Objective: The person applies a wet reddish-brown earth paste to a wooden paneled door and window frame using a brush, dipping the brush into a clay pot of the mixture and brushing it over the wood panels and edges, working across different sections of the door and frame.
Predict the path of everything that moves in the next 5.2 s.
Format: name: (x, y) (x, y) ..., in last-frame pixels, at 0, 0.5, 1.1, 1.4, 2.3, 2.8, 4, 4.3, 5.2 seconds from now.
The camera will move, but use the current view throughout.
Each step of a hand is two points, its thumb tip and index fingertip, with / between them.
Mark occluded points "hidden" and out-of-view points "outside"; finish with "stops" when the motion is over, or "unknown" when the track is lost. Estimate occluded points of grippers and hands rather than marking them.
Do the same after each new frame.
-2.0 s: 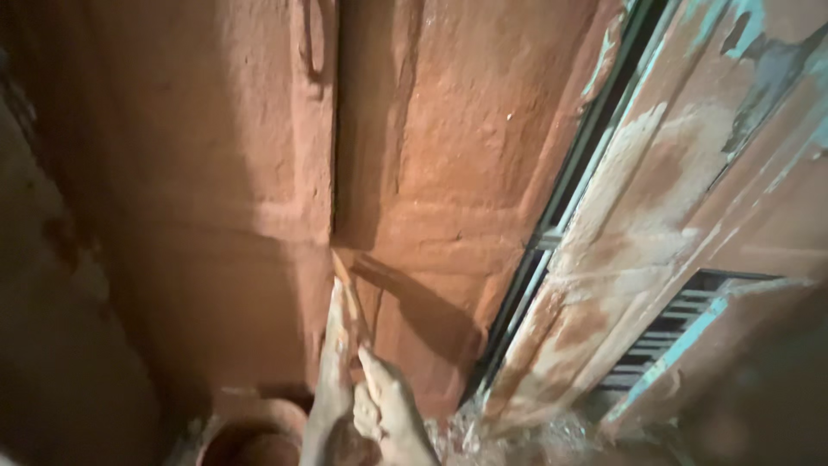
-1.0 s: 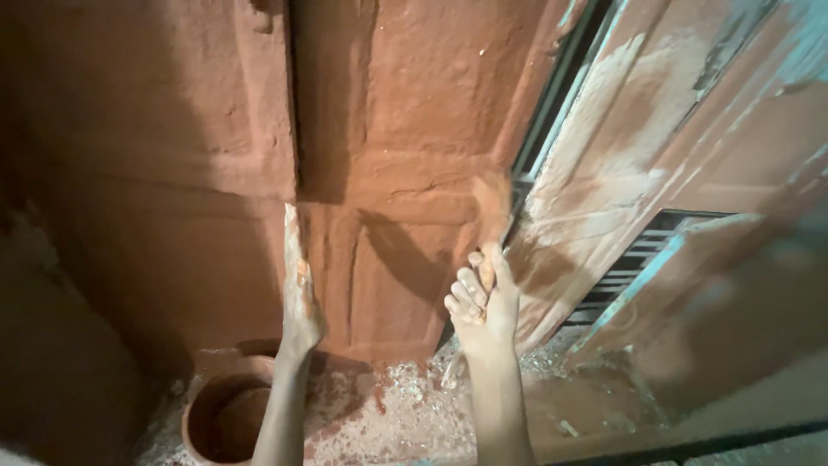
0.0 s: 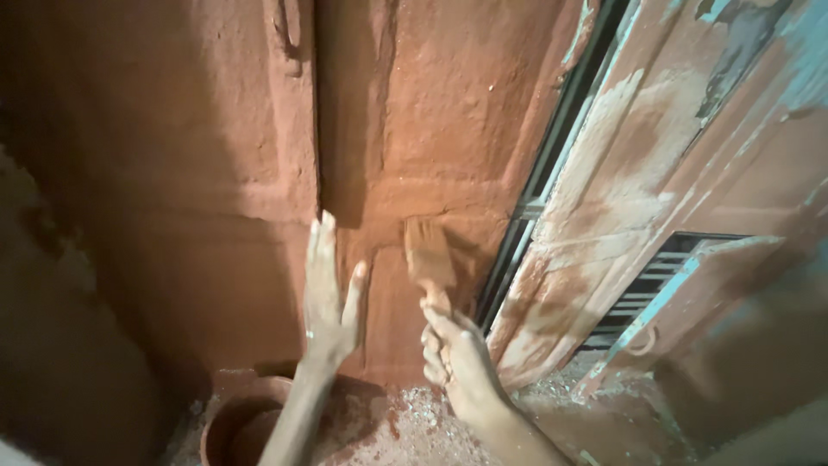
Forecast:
wooden-handled paintbrush: (432, 269) (443, 227) (458, 164) outside (498, 177) (481, 242) (412, 260) (497, 277) (393, 315)
left hand: (356, 267)/(326, 221) (409, 181)/(384, 119) (405, 131)/(395, 44) (398, 121)/(387, 32) (365, 119)/(350, 36) (367, 252)/(355, 210) (354, 286)/(336, 248) (350, 289)/(335, 252) unknown
right hand: (436, 309)/(426, 298) outside/(569, 10) (471, 161)/(459, 161) outside unknown

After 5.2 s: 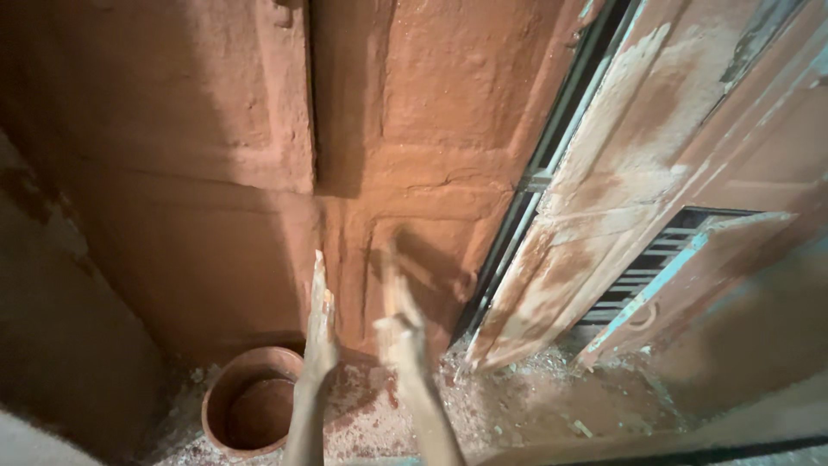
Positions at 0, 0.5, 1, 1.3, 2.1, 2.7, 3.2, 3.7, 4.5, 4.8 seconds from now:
wooden-handled paintbrush: (392, 287) (479, 301) (457, 281) (419, 302) (422, 338) (416, 287) (392, 266) (378, 355) (497, 290) (364, 293)
right hand: (385, 327)/(404, 282) (451, 322)/(451, 316) (440, 323)/(454, 292) (409, 341)/(429, 293) (427, 384)/(432, 369) (408, 357)/(420, 324) (391, 334)/(400, 285) (373, 387)/(381, 362) (466, 318)/(487, 296) (375, 345)/(386, 294)

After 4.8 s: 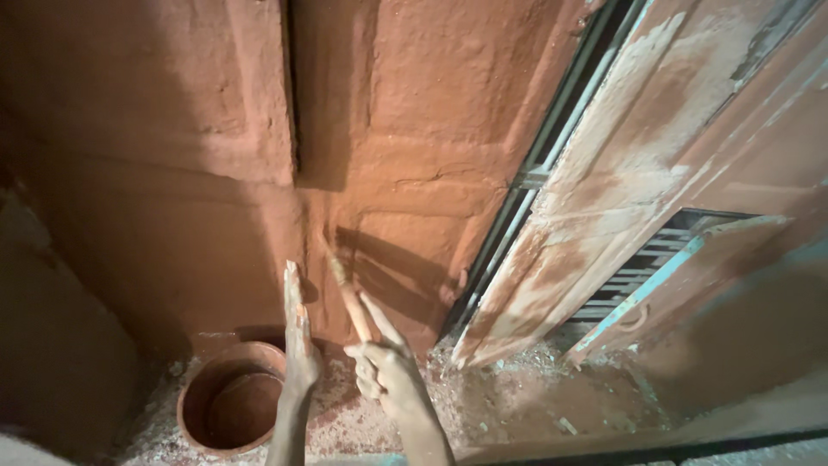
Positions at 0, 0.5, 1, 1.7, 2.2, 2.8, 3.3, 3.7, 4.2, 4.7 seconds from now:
wooden-handled paintbrush: (348, 291) (390, 300) (437, 316) (428, 329) (441, 314) (454, 319) (376, 373) (444, 301) (391, 339) (371, 366)
left hand: (303, 312)/(296, 274) (317, 312)/(311, 277) (315, 321)/(308, 288) (299, 330)/(295, 299) (316, 329)/(310, 297) (327, 330)/(319, 300) (337, 333)/(327, 300) (353, 334)/(349, 305) (347, 335)/(341, 305) (325, 334)/(319, 301)
right hand: (358, 346)/(372, 293) (380, 345)/(410, 297) (407, 352)/(434, 326) (406, 364)/(428, 339) (422, 363)/(426, 367) (418, 373)/(438, 345) (377, 406)/(385, 368) (427, 355)/(447, 316) (395, 382)/(406, 345) (378, 368)/(376, 376)

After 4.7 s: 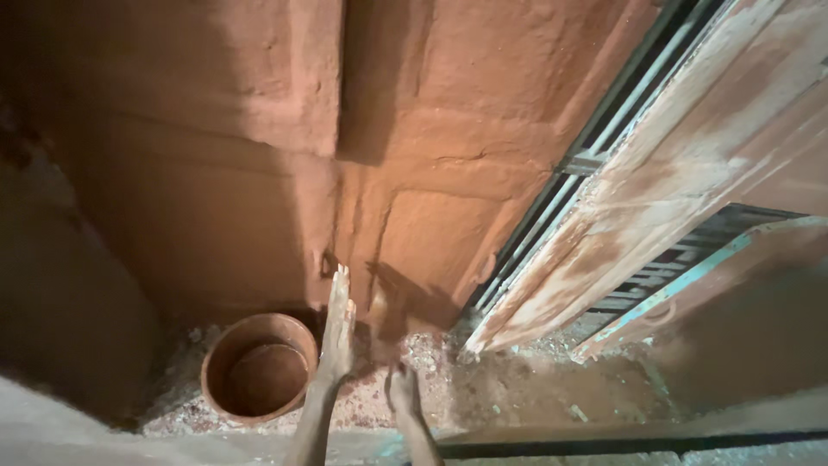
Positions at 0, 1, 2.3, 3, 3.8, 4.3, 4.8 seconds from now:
wooden-handled paintbrush: (388, 344) (357, 247) (370, 315) (269, 369) (282, 362) (567, 335) (637, 311)
left hand: (352, 312)/(345, 278) (293, 310)/(290, 274) (358, 327)/(345, 295) (276, 416)/(231, 403) (288, 418)/(236, 402) (496, 406)/(469, 366) (599, 277)/(606, 230)
right hand: (396, 346)/(392, 354) (362, 298)/(342, 308) (388, 363)/(392, 331) (305, 395)/(301, 375) (314, 385)/(311, 391) (608, 405)/(601, 379) (673, 371)/(655, 353)

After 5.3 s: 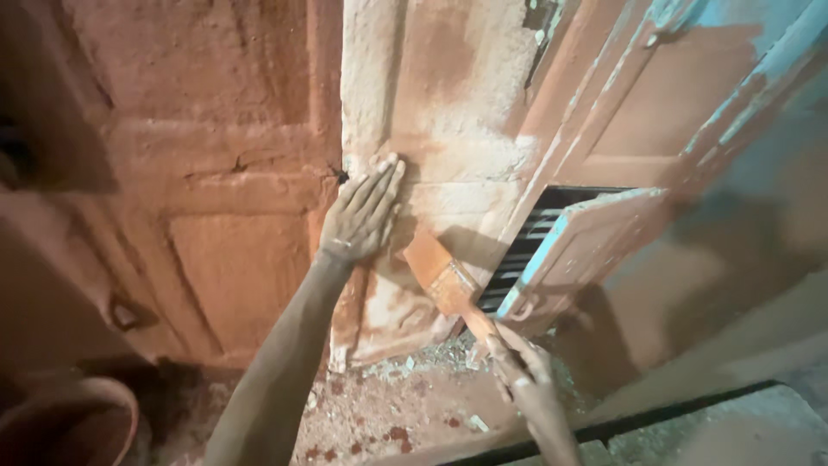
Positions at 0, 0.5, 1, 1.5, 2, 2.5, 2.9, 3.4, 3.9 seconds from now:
wooden-handled paintbrush: (449, 287) (458, 276) (481, 186) (552, 219) (442, 227) (552, 239) (428, 256) (501, 248) (545, 234)
left hand: (394, 205)/(397, 165) (376, 208)/(382, 176) (373, 202)/(376, 166) stops
right hand: (493, 345)/(488, 324) (497, 313)/(490, 285) (515, 260)/(520, 226) (566, 268)/(572, 250) (459, 300)/(466, 267) (543, 298)/(558, 277) (470, 328)/(473, 297) (510, 302)/(521, 272) (557, 296)/(556, 270)

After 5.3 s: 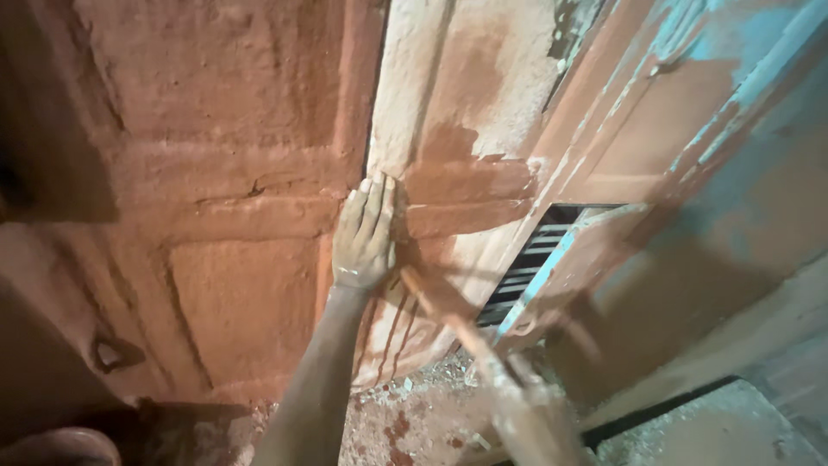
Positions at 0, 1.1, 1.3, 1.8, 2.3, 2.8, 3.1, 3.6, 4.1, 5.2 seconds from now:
wooden-handled paintbrush: (448, 308) (568, 205) (478, 207) (522, 240) (568, 246) (521, 237) (503, 248) (582, 215) (511, 272) (416, 299)
left hand: (384, 227)/(387, 184) (380, 216)/(370, 178) stops
right hand: (505, 372)/(467, 323) (605, 237)/(585, 210) (523, 237)/(498, 215) (526, 316)/(546, 268) (551, 271)/(548, 251) (539, 292)/(530, 269) (523, 293)/(512, 273) (579, 270)/(581, 234) (530, 308)/(519, 266) (443, 356)/(426, 311)

